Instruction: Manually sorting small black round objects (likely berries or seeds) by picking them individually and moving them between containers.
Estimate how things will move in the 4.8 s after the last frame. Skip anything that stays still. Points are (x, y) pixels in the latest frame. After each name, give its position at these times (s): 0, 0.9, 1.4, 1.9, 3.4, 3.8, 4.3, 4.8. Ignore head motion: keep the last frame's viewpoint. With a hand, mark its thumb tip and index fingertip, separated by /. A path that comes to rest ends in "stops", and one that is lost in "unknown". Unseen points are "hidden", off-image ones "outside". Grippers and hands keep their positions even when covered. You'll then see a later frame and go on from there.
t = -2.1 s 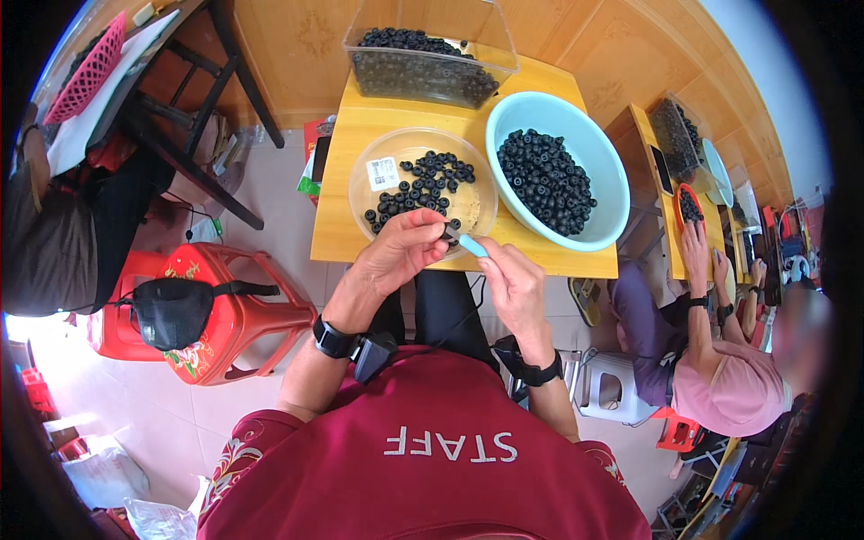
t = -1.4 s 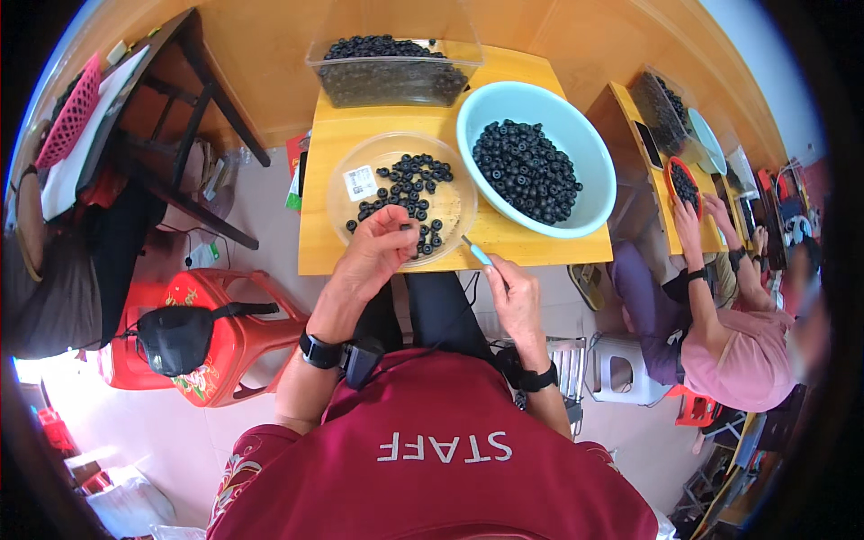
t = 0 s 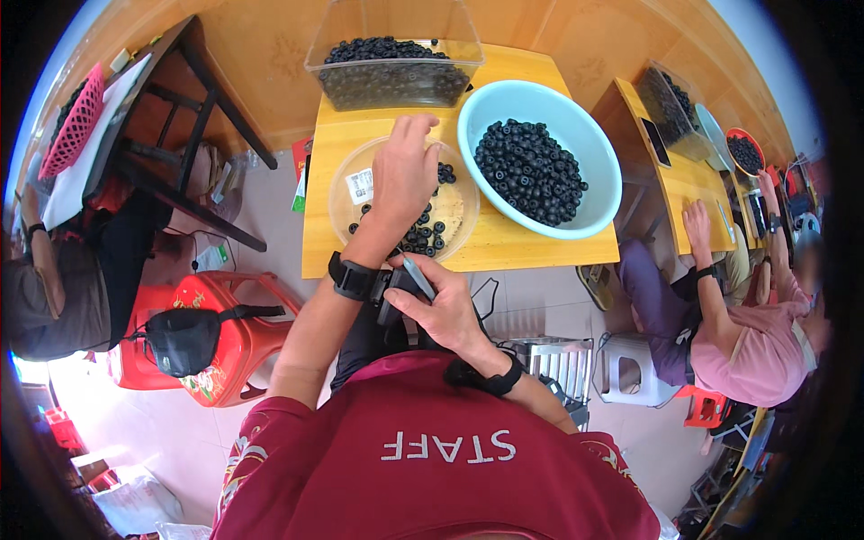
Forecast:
small knife with teal handle: (419, 277) (389, 312) (510, 278) (502, 268) (447, 252) (475, 248) (473, 260) (509, 268)
small black round bead: hidden hidden hidden (439, 224) (415, 251) (427, 248) (427, 241) hidden
left hand: (437, 147)/(433, 125) (385, 153)/(381, 147) (439, 225)/(435, 220) (438, 226)/(435, 217) (403, 253)/(405, 245) (411, 247)/(422, 230) (426, 245)/(429, 226) (513, 156)/(507, 152)
right hand: (388, 296)/(392, 263) (372, 325)/(372, 289) (492, 279)/(490, 270) (495, 277)/(499, 263) (464, 267)/(465, 254) (485, 264)/(485, 254) (482, 277)/(484, 268) (514, 284)/(516, 275)

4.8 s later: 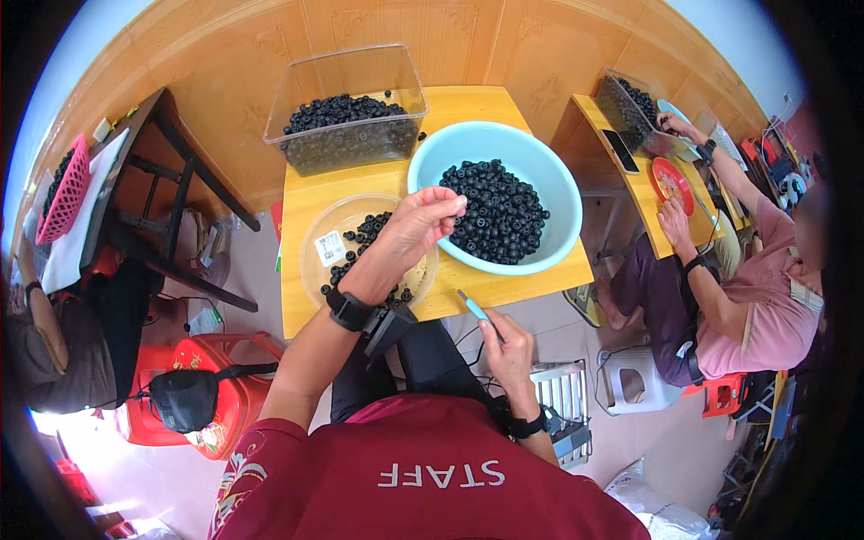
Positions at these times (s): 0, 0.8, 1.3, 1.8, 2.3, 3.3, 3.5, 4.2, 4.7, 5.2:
small knife with teal handle: (475, 309) (463, 311) (451, 312) (437, 311) (422, 318) (448, 295) (441, 300) (448, 308) (413, 317) (414, 317)
small black round bead: hidden hidden (390, 259) (384, 293) (395, 298) (380, 301) (379, 297) (378, 294) (394, 300) (394, 301)
left hand: (459, 203)/(453, 200) (398, 268)/(393, 261) (383, 269)/(382, 258) (372, 298)/(375, 281) (383, 299)/(388, 286) (369, 301)/(373, 289) (370, 300)/(372, 284) (368, 282)/(371, 282) (381, 301)/(387, 289) (381, 299)/(386, 291)
right hand: (481, 323)/(483, 314) (475, 324)/(476, 313) (458, 326)/(461, 317) (445, 321)/(445, 310) (432, 329)/(433, 316) (458, 310)/(459, 300) (452, 315)/(452, 305) (456, 322)/(458, 312) (423, 330)/(423, 316) (426, 328)/(426, 314)

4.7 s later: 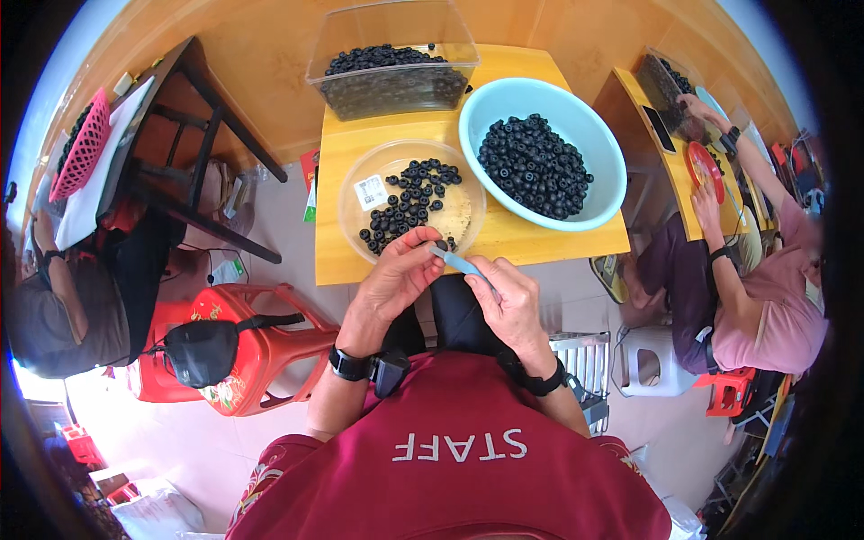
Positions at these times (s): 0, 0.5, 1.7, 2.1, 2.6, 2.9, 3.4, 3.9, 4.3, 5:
small knife with teal handle: (460, 265) (462, 264) (508, 268) (507, 272) (498, 271) (499, 258) (473, 252) (461, 259) (465, 258) (493, 247)
small black round bead: (441, 246) (441, 247) (476, 185) hidden hidden hidden hidden hidden hidden hidden
small black round bead: hidden hidden hidden hidden hidden (438, 203) (431, 235) (438, 240) (438, 244) (434, 247)
left hand: (428, 245)/(434, 234) (427, 243)/(433, 235) (469, 182)/(470, 171) (453, 171)/(454, 165) (431, 208)/(436, 204) (435, 201)/(435, 198) (419, 236)/(432, 221) (425, 237)/(435, 228) (424, 240)/(432, 234) (419, 245)/(428, 234)
right hand: (470, 279)/(471, 264) (472, 277)/(474, 261) (516, 283)/(518, 273) (516, 285)/(516, 276) (506, 285)/(508, 276) (508, 273)/(509, 262) (483, 265)/(483, 249) (470, 274)/(472, 256) (473, 273)/(476, 254) (502, 262)/(503, 250)

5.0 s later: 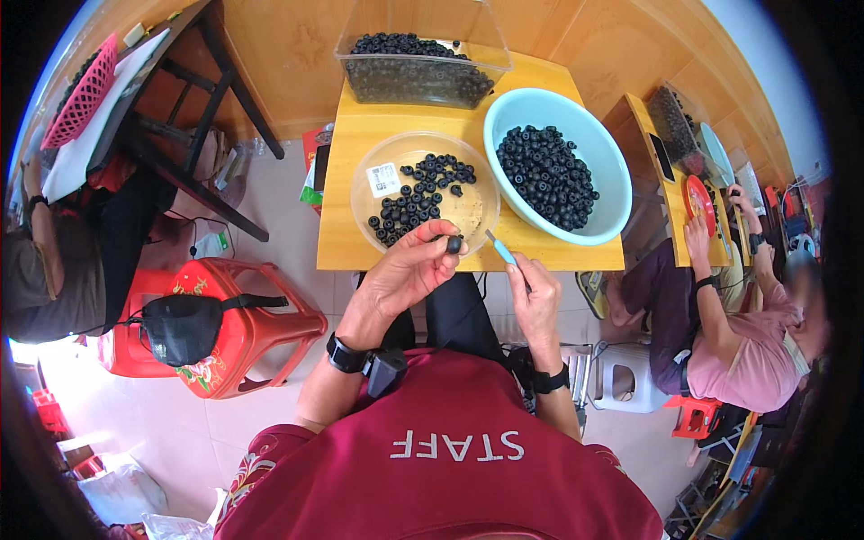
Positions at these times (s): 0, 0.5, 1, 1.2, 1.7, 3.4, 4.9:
small knife with teal handle: (504, 251) (505, 269) (516, 278) (508, 274) (509, 273) (499, 252) (506, 276)
left hand: (439, 240)/(449, 230) (459, 227)/(456, 216) (501, 174)/(498, 164) (453, 231)/(454, 224) (450, 242)/(455, 230) (438, 241)/(446, 227) (453, 171)/(453, 164)
right hand: (510, 267)/(513, 255) (512, 283)/(514, 273) (521, 290)/(522, 281) (515, 289)/(516, 279) (516, 288)/(518, 277) (508, 268)/(510, 257) (512, 289)/(514, 281)

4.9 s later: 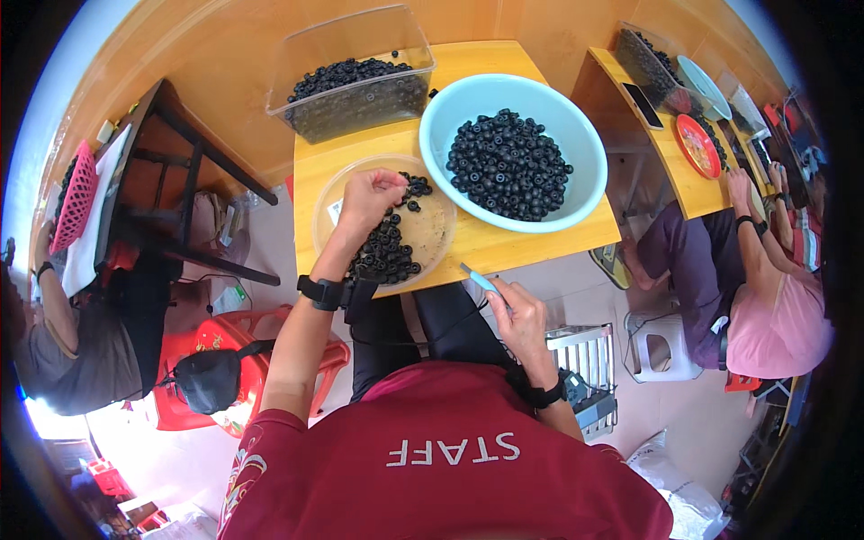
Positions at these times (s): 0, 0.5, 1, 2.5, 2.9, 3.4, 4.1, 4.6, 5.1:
small knife with teal handle: (482, 281) (479, 283) (473, 268) (482, 256) (475, 269) (493, 285) (483, 283) (480, 286) (470, 282)
small black round bead: hidden hidden (406, 234) (401, 273) (404, 263) hidden hidden hidden hidden
left hand: (405, 188)/(405, 181) (409, 212)/(414, 206) (395, 233)/(400, 221) (387, 274)/(395, 261) (394, 269)/(397, 250) (436, 223)/(428, 214) (383, 204)/(387, 192) (394, 229)/(397, 222) (399, 254)/(399, 237)
right hand: (490, 294)/(491, 285) (487, 295)/(489, 286) (483, 282)/(482, 266) (493, 272)/(493, 261) (484, 283)/(485, 272) (501, 298)/(502, 288) (494, 296)/(494, 286) (490, 298)/(488, 289) (478, 295)/(479, 284)

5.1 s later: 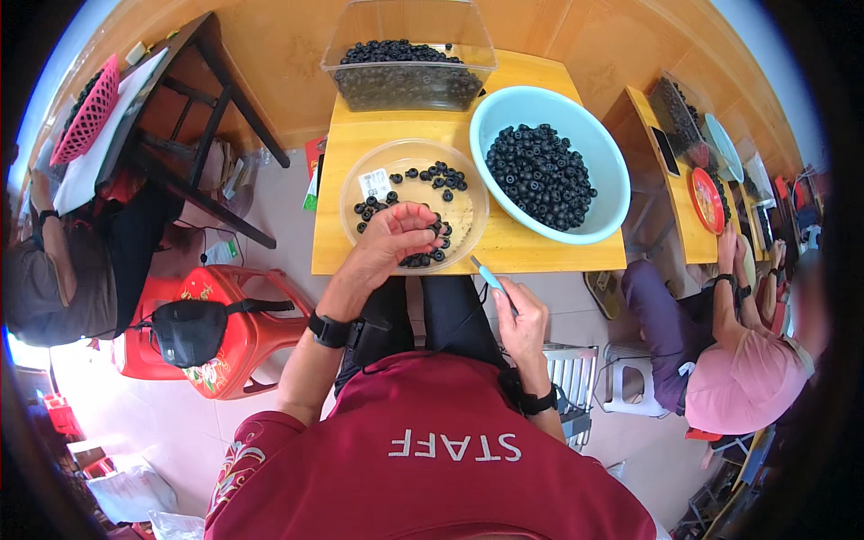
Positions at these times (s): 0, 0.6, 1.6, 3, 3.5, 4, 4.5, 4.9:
small knife with teal handle: (490, 277) (474, 264) (457, 270) (509, 282) (498, 278) (501, 276) (479, 260) (465, 263)
small black round bead: (433, 228) (434, 245) (436, 254) hidden hidden hidden hidden hidden
left hand: (430, 235)/(432, 219) (423, 241)/(434, 231) (423, 246)/(433, 243) (518, 156)/(518, 143) (433, 219)/(435, 208) (445, 237)/(445, 224) (429, 236)/(434, 225) (425, 242)/(436, 231)
right hand: (496, 291)/(498, 280) (480, 279)/(482, 266) (466, 286)/(471, 270) (514, 297)/(516, 286) (499, 295)/(500, 278) (503, 292)/(505, 275) (488, 275)/(489, 258) (475, 279)/(478, 259)

